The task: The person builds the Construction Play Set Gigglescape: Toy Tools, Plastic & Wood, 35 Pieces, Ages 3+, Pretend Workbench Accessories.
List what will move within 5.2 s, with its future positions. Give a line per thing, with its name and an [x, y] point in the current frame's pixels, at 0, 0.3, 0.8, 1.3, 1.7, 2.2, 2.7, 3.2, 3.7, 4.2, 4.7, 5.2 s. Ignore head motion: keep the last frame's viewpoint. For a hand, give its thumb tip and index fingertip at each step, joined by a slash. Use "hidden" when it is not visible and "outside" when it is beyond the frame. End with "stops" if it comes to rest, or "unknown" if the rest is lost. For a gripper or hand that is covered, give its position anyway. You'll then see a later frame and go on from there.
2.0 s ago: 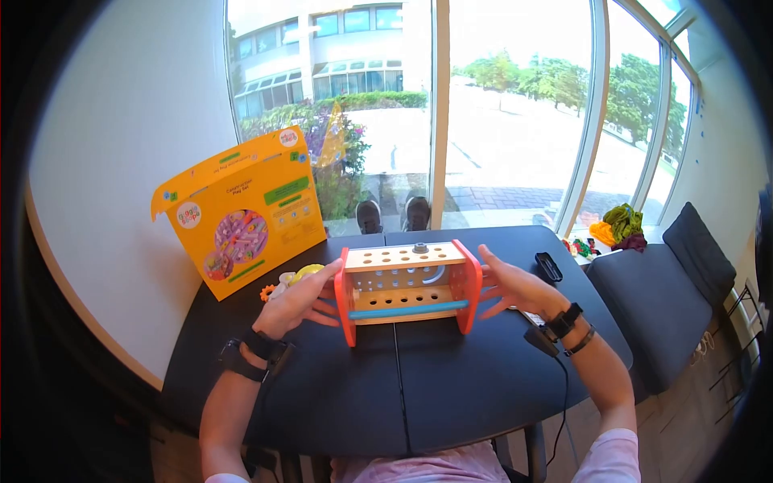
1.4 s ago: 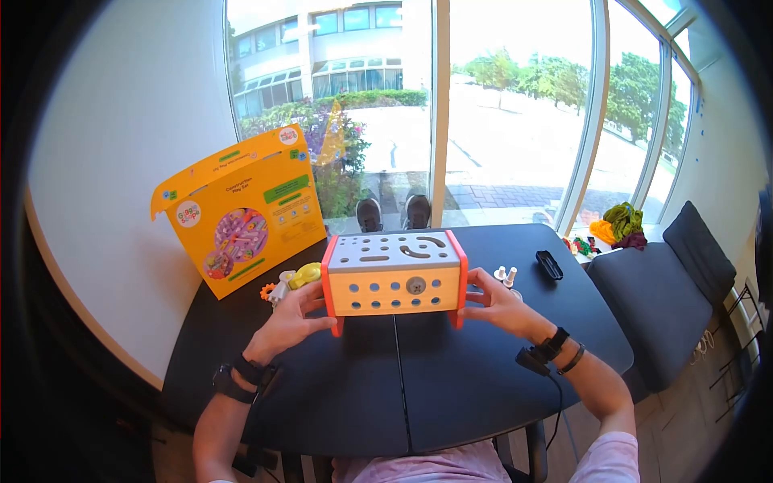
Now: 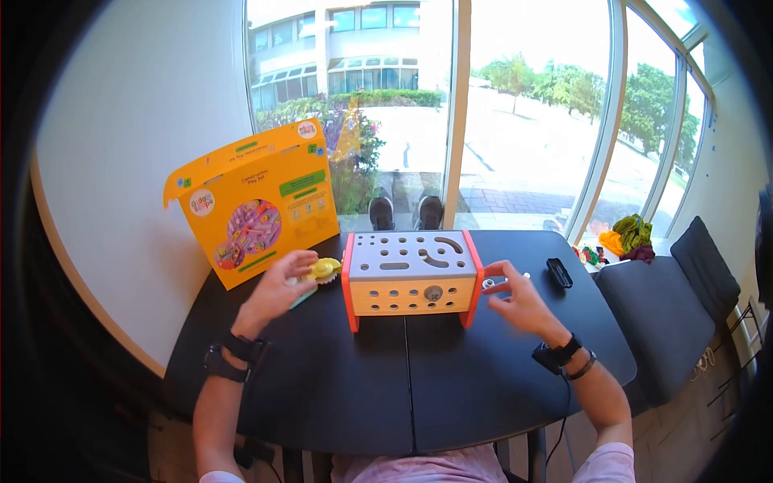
orange toy gear: [280, 284] [280, 284] [280, 284] [280, 284] [280, 284] [280, 284] [280, 284] [272, 285] [299, 277] [366, 295] [397, 296] [396, 292]
long white toy bolt: [523, 283] [523, 283] [523, 283] [522, 282] [525, 283] [527, 282] [532, 275] [529, 267] [523, 259] [503, 282] [436, 325] [398, 309]
left hand: [315, 284]/[316, 257] [283, 268]/[280, 249] [293, 269]/[291, 251] [294, 271]/[292, 253] [294, 272]/[291, 254] [294, 273]/[292, 255] [274, 274]/[275, 258] [274, 298]/[274, 279] [301, 277]/[297, 265] [353, 295]/[360, 280] [386, 297]/[386, 288] [386, 295]/[385, 286]
right hand: [488, 299]/[488, 276] [535, 255]/[530, 254] [532, 261]/[534, 260] [518, 291]/[525, 280] [522, 288]/[526, 281] [525, 285]/[527, 281] [528, 275]/[529, 275] [530, 264]/[528, 266] [527, 262]/[518, 257] [514, 285]/[502, 275] [443, 338]/[440, 325] [401, 321]/[405, 311]

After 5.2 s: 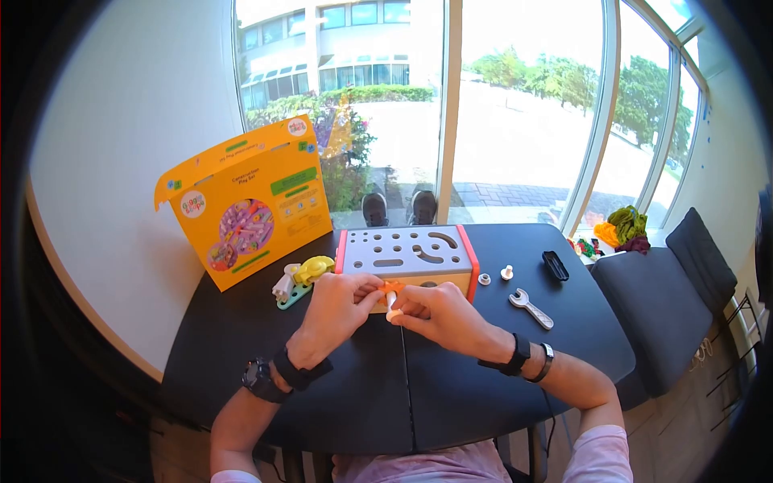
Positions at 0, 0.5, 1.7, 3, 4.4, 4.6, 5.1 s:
short white toy bolt: [506, 273] [506, 273] [506, 273] [508, 272] [464, 248] [458, 248] [457, 250]
left hand: [381, 293]/[379, 284] [367, 281]/[363, 265] [358, 278]/[360, 259] [352, 282]/[351, 257] stops
right hand: [396, 319]/[400, 308] [392, 311]/[399, 266] [388, 304]/[395, 267] [507, 272]/[501, 266] [463, 255]/[467, 246] [458, 255]/[461, 245] [458, 249]/[462, 245]

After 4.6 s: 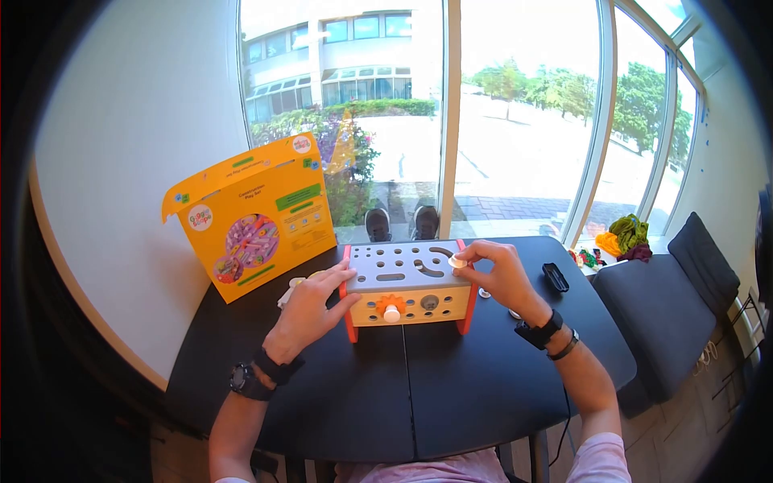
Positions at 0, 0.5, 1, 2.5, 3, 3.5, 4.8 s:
yellow toy circular saw: [294, 286] [294, 286] [294, 286] [294, 286] [294, 286] [294, 286] [313, 287]
right hand: [458, 269]/[461, 259] [458, 263]/[462, 259] [455, 272]/[455, 256] [459, 283]/[458, 261] [459, 283]/[459, 259] [491, 251]/[492, 222] [501, 307]/[494, 294]

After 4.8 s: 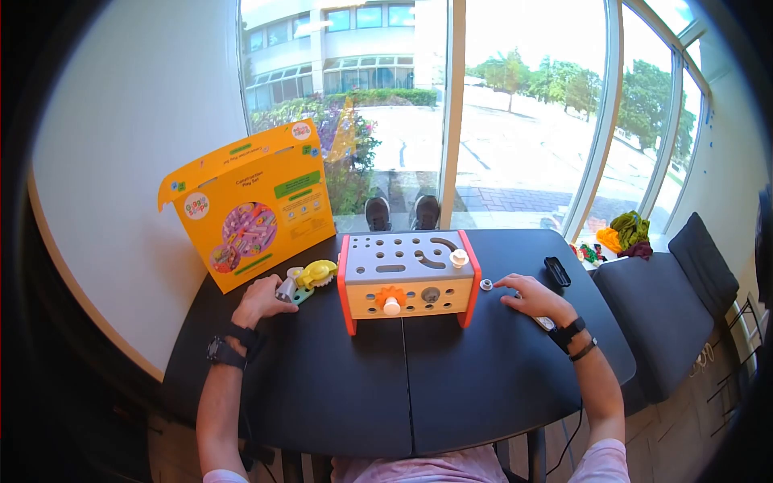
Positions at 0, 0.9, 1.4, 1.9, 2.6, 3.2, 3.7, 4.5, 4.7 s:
yellow toy circular saw: [310, 277] [308, 277] [321, 206] [357, 217] [354, 221] [363, 222] [377, 224] stops
left hand: [295, 311]/[280, 288] [292, 293]/[281, 291] [334, 237]/[335, 230] [364, 238]/[367, 222] [365, 244]/[366, 231] [364, 249]/[364, 228] [370, 256]/[360, 237] [328, 271]/[322, 248] [295, 303]/[287, 282]
right hand: [502, 300]/[495, 287] [502, 302]/[495, 289] [490, 280]/[485, 258] [472, 282]/[473, 243] [469, 290]/[468, 251] [472, 273]/[467, 242] [464, 248]/[448, 220] [481, 265]/[468, 235] [499, 279]/[490, 263]

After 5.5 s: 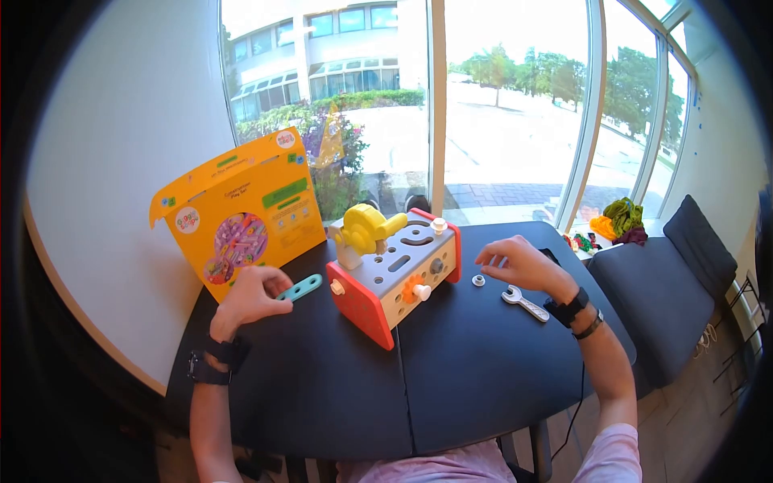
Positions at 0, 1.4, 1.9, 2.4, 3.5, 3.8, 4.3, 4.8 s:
teal three-hole strip: [300, 289] [376, 276] stops
small gray toy nut: [478, 280] [478, 280] [478, 280] [478, 280] [485, 278] [453, 301] [407, 326] [409, 326]
left hand: [289, 307]/[287, 293] [353, 290]/[355, 279] [351, 290]/[353, 277] [325, 300]/[320, 294] [333, 319]/[324, 316] [341, 325]/[331, 322] [366, 360]/[361, 352] [358, 362]/[352, 352]
right hand: [485, 272]/[479, 264] [412, 284]/[406, 274] [416, 279]/[409, 263] [480, 266]/[476, 259] [492, 295]/[483, 281] [465, 325]/[452, 305] [432, 348]/[410, 324] [509, 302]/[497, 287]

